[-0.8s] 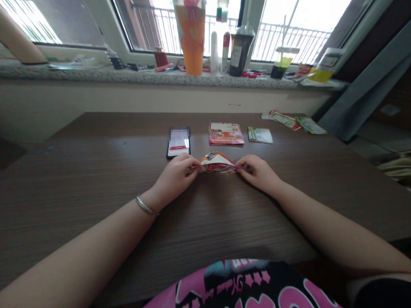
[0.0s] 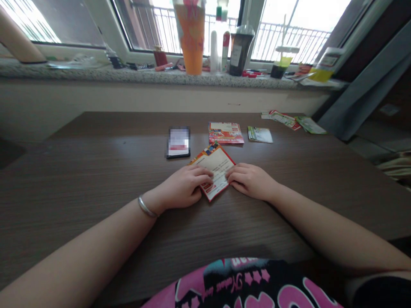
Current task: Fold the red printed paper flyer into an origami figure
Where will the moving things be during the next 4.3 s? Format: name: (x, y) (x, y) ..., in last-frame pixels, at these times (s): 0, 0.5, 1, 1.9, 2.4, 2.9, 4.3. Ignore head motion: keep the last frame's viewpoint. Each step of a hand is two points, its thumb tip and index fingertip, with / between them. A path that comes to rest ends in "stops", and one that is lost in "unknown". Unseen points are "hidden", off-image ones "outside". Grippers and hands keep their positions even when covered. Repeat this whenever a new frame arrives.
left hand: (201, 190)/(213, 187) (213, 204)/(210, 190) (215, 193)/(209, 191) (208, 178)/(201, 183) (206, 179)/(199, 183) (205, 177)/(197, 180) (208, 179)/(213, 175)
right hand: (230, 184)/(229, 186) (232, 182)/(230, 185) (231, 185)/(229, 187) (228, 182)/(225, 180) (227, 183)/(223, 183) (228, 183)/(223, 182) (230, 177)/(224, 175)

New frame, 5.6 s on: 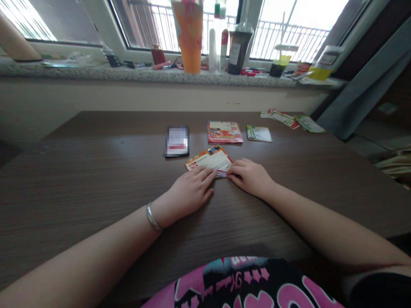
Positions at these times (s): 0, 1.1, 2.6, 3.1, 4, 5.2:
red printed origami flyer: (211, 163) (211, 162) (211, 162) (211, 162) (211, 164) (214, 181)
left hand: (215, 190)/(219, 175) (215, 192)/(221, 179) (216, 191)/(222, 180) (202, 185)/(213, 179) (193, 182)/(200, 187) (207, 185)/(208, 178)

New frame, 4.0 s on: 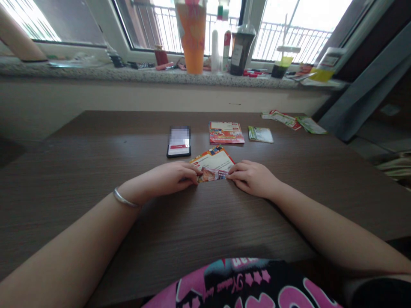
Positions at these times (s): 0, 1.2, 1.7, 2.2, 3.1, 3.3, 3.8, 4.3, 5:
red printed origami flyer: (213, 164) (216, 181) (216, 180) (220, 175) (228, 172) (229, 172) (231, 169) (231, 168) (236, 168)
left hand: (195, 182)/(203, 186) (209, 185)/(210, 178) (212, 197)/(215, 171) (210, 183)/(218, 176) (211, 194)/(221, 182) (211, 201)/(221, 181) (215, 206)/(223, 178) (217, 206)/(226, 181) (216, 207)/(229, 184)
right hand: (233, 181)/(228, 181) (235, 177)/(226, 173) (232, 192)/(224, 181) (232, 188)/(225, 185) (236, 183)/(233, 185) (240, 184)/(239, 186) (238, 172)/(243, 174) (237, 169)/(241, 170) (241, 166)/(243, 165)

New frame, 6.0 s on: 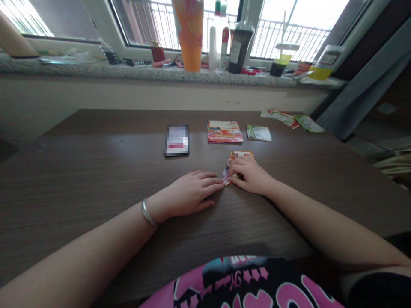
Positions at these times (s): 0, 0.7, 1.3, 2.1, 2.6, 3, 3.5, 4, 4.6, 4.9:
red printed origami flyer: (236, 166) (236, 166) (236, 166) (235, 167) (229, 166) (224, 162) stops
left hand: (214, 203)/(228, 186) (217, 198)/(226, 187) (218, 195)/(222, 191) (210, 191)/(219, 189) (213, 200)/(226, 186) stops
right hand: (228, 180)/(229, 178) (226, 177)/(229, 175) (226, 177)/(229, 175) (227, 177)/(230, 176) (229, 173)/(227, 166) (227, 177)/(224, 177) (227, 177)/(224, 177) (227, 175)/(226, 176) (224, 177)/(230, 175) (224, 176)/(233, 167)

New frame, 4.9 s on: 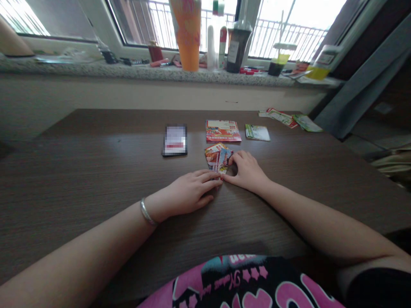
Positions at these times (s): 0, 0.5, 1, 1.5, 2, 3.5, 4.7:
right hand: (221, 175)/(231, 166) (225, 165)/(233, 148) (229, 161)/(234, 148) (224, 157)/(230, 158) (227, 158)/(232, 159) (235, 159)/(238, 158) (221, 177)/(221, 149)

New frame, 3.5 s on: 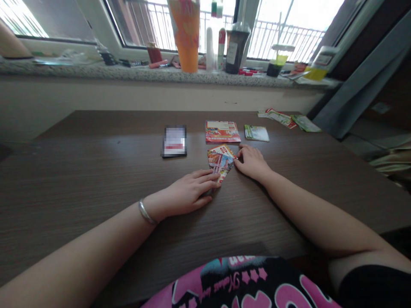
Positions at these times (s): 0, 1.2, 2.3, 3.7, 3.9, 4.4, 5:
red printed origami flyer: (221, 162) (218, 160) (215, 167) (213, 181) (213, 182) (211, 178) (209, 175)
left hand: (210, 199)/(221, 188) (211, 198)/(223, 185) (214, 201)/(224, 195) (209, 192)/(202, 158) (196, 169)/(196, 155) (203, 190)/(218, 187) (211, 199)/(223, 192)
right hand: (234, 160)/(237, 159) (220, 178)/(220, 150) (233, 152)/(228, 146) (228, 195)/(220, 177) (227, 191)/(218, 177) (228, 186)/(218, 175) (228, 174)/(225, 174)

